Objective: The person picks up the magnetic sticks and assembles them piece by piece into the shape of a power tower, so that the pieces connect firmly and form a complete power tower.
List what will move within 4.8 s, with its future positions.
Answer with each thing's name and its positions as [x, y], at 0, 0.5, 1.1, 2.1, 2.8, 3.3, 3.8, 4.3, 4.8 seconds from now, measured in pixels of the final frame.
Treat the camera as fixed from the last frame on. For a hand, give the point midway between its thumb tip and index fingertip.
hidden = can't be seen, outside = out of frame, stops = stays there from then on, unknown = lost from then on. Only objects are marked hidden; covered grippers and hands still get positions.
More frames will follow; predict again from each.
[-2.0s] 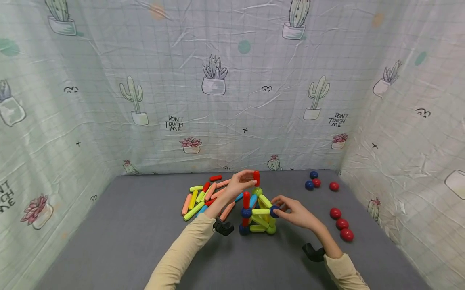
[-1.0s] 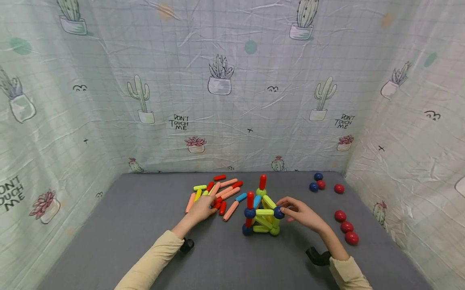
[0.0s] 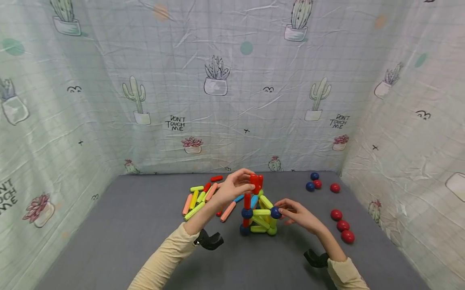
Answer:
short red magnetic stick: [254, 183] [277, 200] stops
red magnetic ball: [336, 215] [336, 215] [336, 215] hidden [328, 201] [272, 170] [261, 171] stops
left hand: [254, 182] [278, 200] [247, 189] [248, 205] stops
right hand: [276, 209] [279, 207] [277, 208] [325, 206] [322, 205] [269, 173] [274, 163] [305, 181] [303, 183]

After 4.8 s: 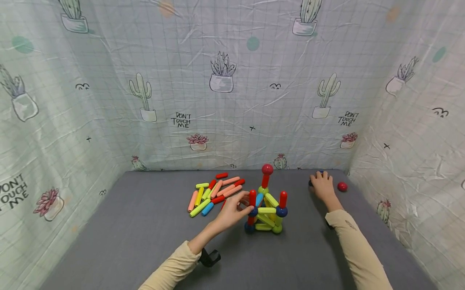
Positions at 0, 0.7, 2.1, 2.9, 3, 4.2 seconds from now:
blue magnetic ball: [311, 183] [286, 187] stops
red magnetic ball: [351, 226] [351, 226] [320, 197] [255, 191] stops
left hand: [253, 202] [253, 202] [253, 201] [254, 203] [254, 202] [202, 205]
right hand: [309, 182] [284, 188] [315, 198] [256, 191] [259, 188] [277, 191]

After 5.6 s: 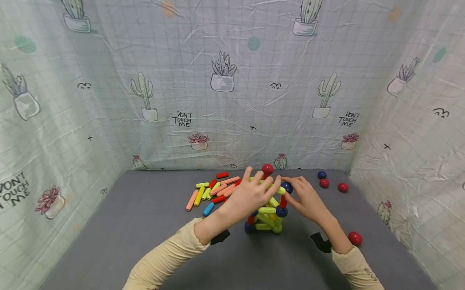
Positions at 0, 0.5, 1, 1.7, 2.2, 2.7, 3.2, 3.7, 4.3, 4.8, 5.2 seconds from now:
short red magnetic stick: [266, 180] [266, 180] [266, 180] [266, 180] [268, 180] [290, 190] stops
short red magnetic stick: [283, 201] [283, 201] [283, 201] [283, 201] [286, 202] [270, 206] [261, 204] [261, 204] [261, 204] hidden hidden
red magnetic ball: [267, 169] [267, 169] [267, 169] [267, 169] [270, 169] [296, 180] [293, 186] [292, 184] [288, 180] [291, 180] [295, 179]
blue magnetic ball: [287, 188] [291, 189] [291, 191] [289, 189] [289, 190] [275, 195] [265, 194] stops
red magnetic ball: [254, 190] [254, 190] [254, 190] [254, 190] [254, 189] [262, 171] stops
long lime green magnetic stick: [272, 186] [271, 193] [270, 199] [269, 201] [268, 201] [264, 188] [260, 183] stops
long pink magnetic stick: [232, 210] [232, 210] [232, 210] [232, 210] [232, 210] [232, 210] [232, 210] [233, 196] [234, 182] [285, 192] [281, 194]
left hand: [272, 185] [274, 199] [269, 195] [262, 197] [249, 210] [256, 189] [239, 207] [237, 204] [231, 186] [280, 195] [282, 199]
right hand: [281, 188] [287, 190] [284, 192] [285, 190] [284, 211] [273, 217] [288, 199] [293, 183] [288, 180] [292, 179] [296, 179]

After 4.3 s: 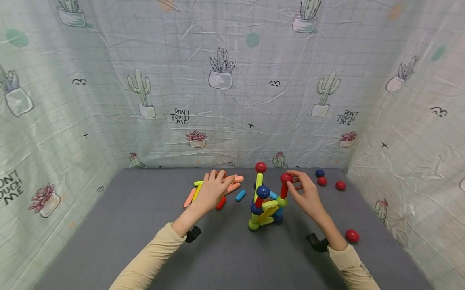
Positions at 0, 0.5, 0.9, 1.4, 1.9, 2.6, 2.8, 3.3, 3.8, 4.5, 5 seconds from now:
short red magnetic stick: [284, 191] [284, 191] [284, 191] [284, 191] [284, 191] [284, 192] [282, 192] [267, 194] [257, 195] stops
short red magnetic stick: [259, 202] hidden hidden hidden hidden [257, 199] [254, 192] hidden hidden hidden hidden
red magnetic ball: [286, 179] [290, 178] [294, 178] [294, 178] [293, 179] [288, 181] [285, 180] [271, 183] [260, 184] stops
blue magnetic ball: [263, 192] [263, 192] [263, 192] [263, 192] [263, 192] [259, 188] [256, 182] [259, 164] [263, 165] stops
red magnetic ball: [261, 167] [261, 167] [261, 167] [261, 167] [261, 167] [262, 165] [268, 163] [290, 172] [289, 182] stops
long lime green magnetic stick: [259, 183] [259, 183] [259, 183] hidden hidden [259, 177] [263, 175] [275, 176] [276, 184] stops
long pink magnetic stick: [232, 180] [284, 191] [280, 193] [275, 195] [274, 197] [272, 194] [269, 192] [261, 182] [261, 178] stops
long pink magnetic stick: [216, 188] [216, 188] [216, 188] [216, 188] [216, 188] [216, 188] [216, 188] [216, 188] [222, 179] [229, 167] [276, 182]
left hand: [230, 184] [278, 193] [281, 198] [273, 197] [271, 193] [253, 206] [252, 199] [254, 182] [220, 184] [227, 171] [276, 184]
right hand: [286, 179] [290, 178] [294, 177] [294, 178] [293, 177] [285, 192] [285, 193] [271, 202] [290, 185] [289, 175] [289, 174]

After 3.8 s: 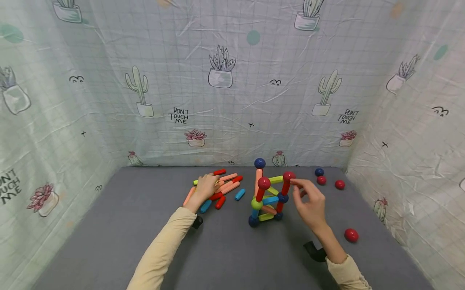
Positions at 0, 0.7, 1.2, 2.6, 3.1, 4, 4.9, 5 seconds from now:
long pink magnetic stick: [221, 179] [229, 167] [277, 182] [276, 194] [272, 197] stops
short blue magnetic stick: [206, 206] [206, 206] [206, 206] [206, 206] [206, 206] hidden hidden [214, 192]
left hand: [219, 184] [227, 170] [277, 184] [273, 192] [261, 189] [216, 205] [207, 198] [212, 193]
right hand: [291, 185] [289, 175] [289, 174] [290, 176] [290, 182] [289, 192] [288, 185] [288, 185]

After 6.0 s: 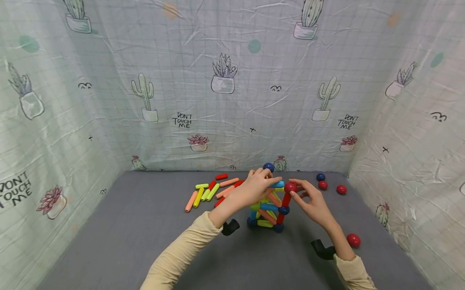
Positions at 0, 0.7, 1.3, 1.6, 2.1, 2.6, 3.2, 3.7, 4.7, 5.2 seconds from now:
short red magnetic stick: hidden hidden [256, 196] [256, 184] hidden hidden hidden hidden hidden hidden
short red magnetic stick: [267, 179] [267, 179] [271, 178] [284, 185] [286, 194] [286, 195] [286, 195] [286, 195] [286, 195] [284, 198]
red magnetic ball: hidden hidden [258, 184] [257, 173] [265, 167] [265, 168] [265, 168] [265, 168] [265, 168] [269, 168]
blue magnetic ball: [269, 167] [269, 167] [271, 167] [287, 173] [290, 182] [290, 183] stops
red magnetic ball: [290, 188] [290, 188] [289, 188] [275, 194] [259, 187] [259, 188] [259, 188] hidden hidden [256, 185]
long lime green magnetic stick: [279, 190] hidden hidden hidden [271, 195] stops
long pink magnetic stick: [262, 178] [262, 178] [266, 178] [275, 180] [274, 184] [275, 185] [275, 185] hidden hidden hidden
long pink magnetic stick: [274, 199] [274, 199] [271, 197] [262, 193] hidden hidden hidden hidden hidden hidden
short blue magnetic stick: [277, 184] [268, 183] [274, 187] [265, 183] [262, 176] stops
short blue magnetic stick: [241, 199] [241, 199] [241, 199] [241, 199] [241, 199] [244, 199] [246, 171] [275, 184] stops
left hand: [277, 186] [262, 188] [253, 198] [254, 190] [252, 188] [240, 202] [246, 175] [274, 186] [267, 185] [252, 205]
right hand: [289, 188] [286, 198] [285, 203] [276, 212] [267, 211] [300, 177] [290, 180] [290, 180] [287, 185] [283, 201]

